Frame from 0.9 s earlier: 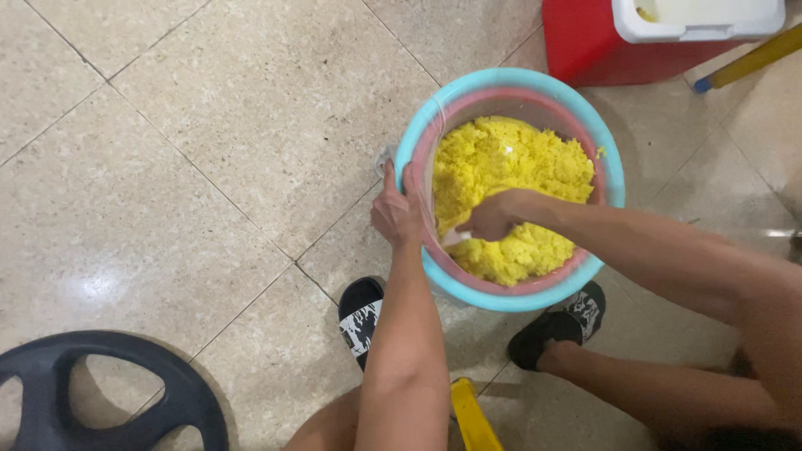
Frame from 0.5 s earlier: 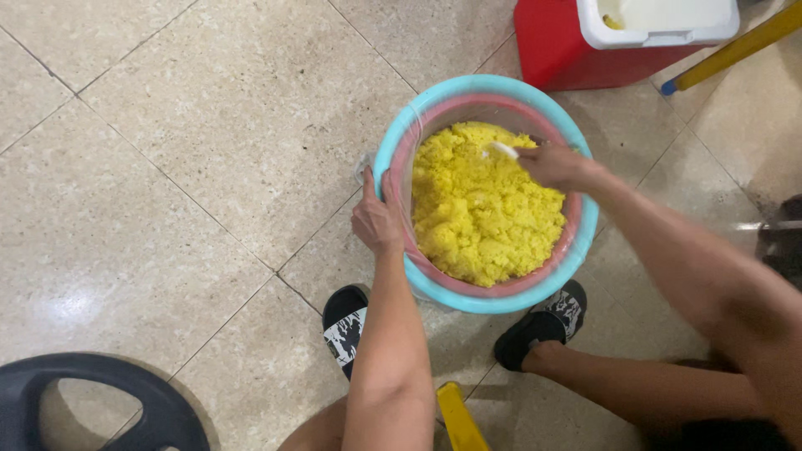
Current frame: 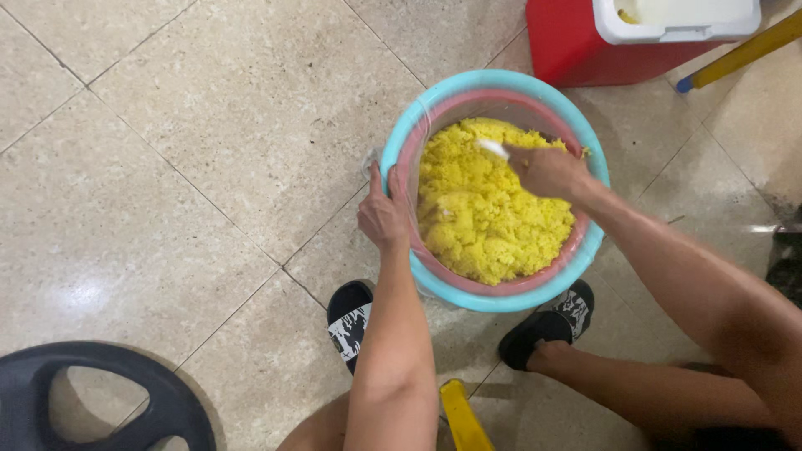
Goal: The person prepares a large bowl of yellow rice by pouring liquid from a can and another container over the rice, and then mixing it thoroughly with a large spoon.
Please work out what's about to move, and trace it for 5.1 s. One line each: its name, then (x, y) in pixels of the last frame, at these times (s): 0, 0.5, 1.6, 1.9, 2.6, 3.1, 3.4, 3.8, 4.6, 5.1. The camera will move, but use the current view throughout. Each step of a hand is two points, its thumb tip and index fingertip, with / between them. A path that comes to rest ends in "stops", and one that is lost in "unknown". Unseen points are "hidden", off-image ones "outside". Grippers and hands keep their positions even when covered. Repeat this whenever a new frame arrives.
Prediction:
white plastic rice paddle: (495, 149) (492, 182) (519, 133) (525, 93) (569, 83) (523, 29) outside outside outside outside
blue basin with nested red colander: (494, 190) (494, 190) (494, 190) (477, 191) (474, 148) (490, 137) stops
translucent white mesh liner: (487, 183) (487, 183) (487, 183) (467, 185) (455, 158) (449, 171) (463, 156) (468, 129) (479, 117) (486, 126)
mound of yellow rice: (494, 202) (491, 202) (478, 198) (463, 200) (455, 180) (458, 184) (458, 184) (459, 184) (453, 158) (455, 173)
left hand: (393, 170)/(375, 163) (395, 170)/(377, 164) (348, 165)/(320, 165) (348, 161)/(332, 186) (342, 85)/(334, 127) (352, 43)/(337, 49) (368, 50)/(362, 64) (358, 16)/(365, 37) (440, 61)/(416, 38) (522, 71)/(510, 69)
right hand: (506, 170)/(499, 154) (512, 206)/(517, 202) (539, 171)/(545, 162) (532, 129)/(531, 124) (564, 115)/(562, 121) (517, 65)/(524, 72) (468, 36)/(472, 36) (495, 20)/(497, 23) outside (517, 9)/(503, 20)

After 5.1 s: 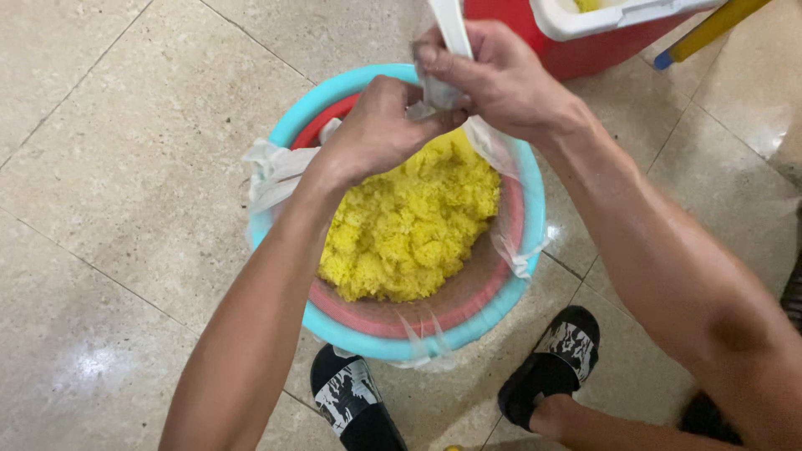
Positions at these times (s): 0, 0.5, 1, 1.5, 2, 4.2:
white plastic rice paddle: (451, 28) (442, 154) (417, 189) (448, 146) (421, 223) (421, 156)
translucent white mesh liner: (403, 188) (421, 161) (420, 154) (414, 145) (409, 137) (376, 156)
mound of yellow rice: (409, 219) (405, 219) (405, 229) (407, 220) (403, 224) (410, 249)
left hand: (456, 106)/(448, 103) (426, 64)/(418, 89) (406, 22)/(385, 63) (398, 24)/(386, 64) (374, 2)/(352, 54) (303, 1)/outside
right hand: (435, 42)/(426, 54) (474, 186)/(449, 147) (454, 222)/(420, 177) (480, 190)/(452, 155) (450, 253)/(428, 208) (446, 167)/(428, 154)

